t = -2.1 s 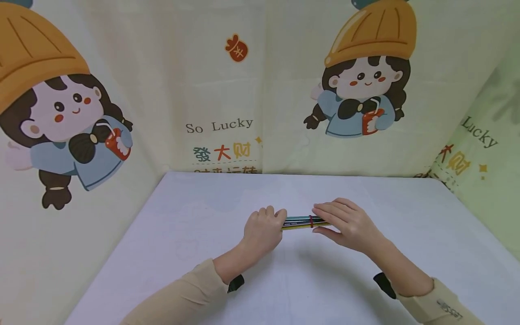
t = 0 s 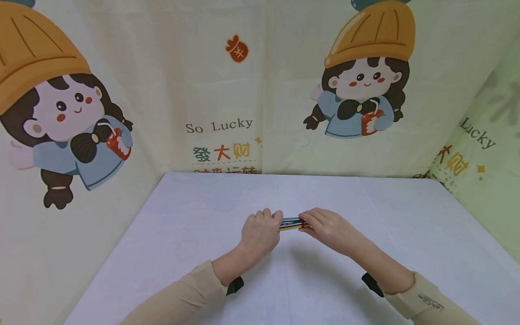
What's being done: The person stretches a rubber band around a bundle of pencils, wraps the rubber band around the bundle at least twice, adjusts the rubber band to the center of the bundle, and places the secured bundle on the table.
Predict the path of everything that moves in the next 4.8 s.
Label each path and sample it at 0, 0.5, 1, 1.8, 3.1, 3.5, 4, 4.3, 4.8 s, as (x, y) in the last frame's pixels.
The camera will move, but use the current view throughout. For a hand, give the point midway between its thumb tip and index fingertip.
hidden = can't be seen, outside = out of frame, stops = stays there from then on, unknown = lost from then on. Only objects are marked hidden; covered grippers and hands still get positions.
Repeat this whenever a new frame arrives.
bundle of colored pencils: (296, 223) (297, 225) (295, 222) (292, 220) (292, 222) (293, 225) (292, 216) (290, 208) (293, 202)
red rubber band: (302, 223) (304, 225) (302, 222) (303, 221) (299, 222) (298, 225) (295, 216) (291, 208) (294, 202)
left hand: (274, 222) (275, 225) (274, 218) (269, 214) (269, 218) (274, 221) (270, 216) (268, 207) (272, 203)
right hand: (301, 226) (299, 228) (298, 224) (304, 225) (300, 226) (294, 229) (305, 219) (311, 210) (312, 205)

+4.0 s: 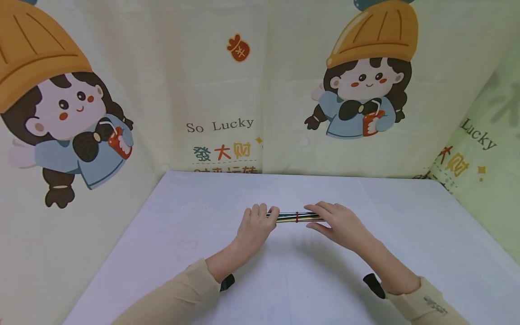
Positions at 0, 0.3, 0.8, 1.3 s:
bundle of colored pencils: (294, 217) (292, 209) (294, 203) (295, 207)
red rubber band: (297, 217) (293, 209) (295, 203) (296, 207)
left hand: (272, 216) (269, 208) (274, 204) (276, 210)
right hand: (307, 220) (313, 211) stops

